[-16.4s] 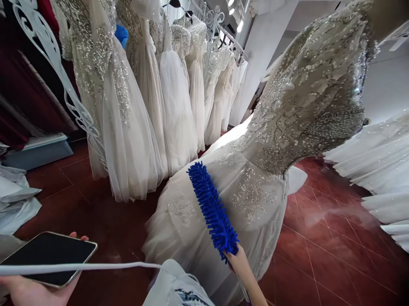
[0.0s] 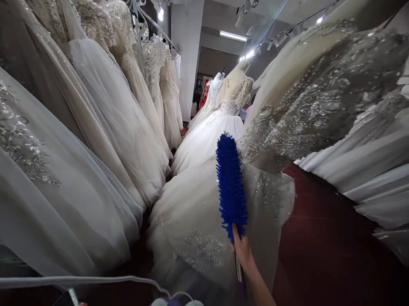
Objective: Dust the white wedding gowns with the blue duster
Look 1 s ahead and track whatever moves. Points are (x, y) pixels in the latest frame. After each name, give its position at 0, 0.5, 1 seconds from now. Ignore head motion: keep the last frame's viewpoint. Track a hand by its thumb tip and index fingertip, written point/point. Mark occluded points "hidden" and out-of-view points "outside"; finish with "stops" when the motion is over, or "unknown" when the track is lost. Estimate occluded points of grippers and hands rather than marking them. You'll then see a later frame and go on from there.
blue microfiber duster: (231, 187) (200, 237) (220, 210)
right hand: (229, 222)/(226, 232) (214, 260)/(213, 266) (232, 243)/(234, 242)

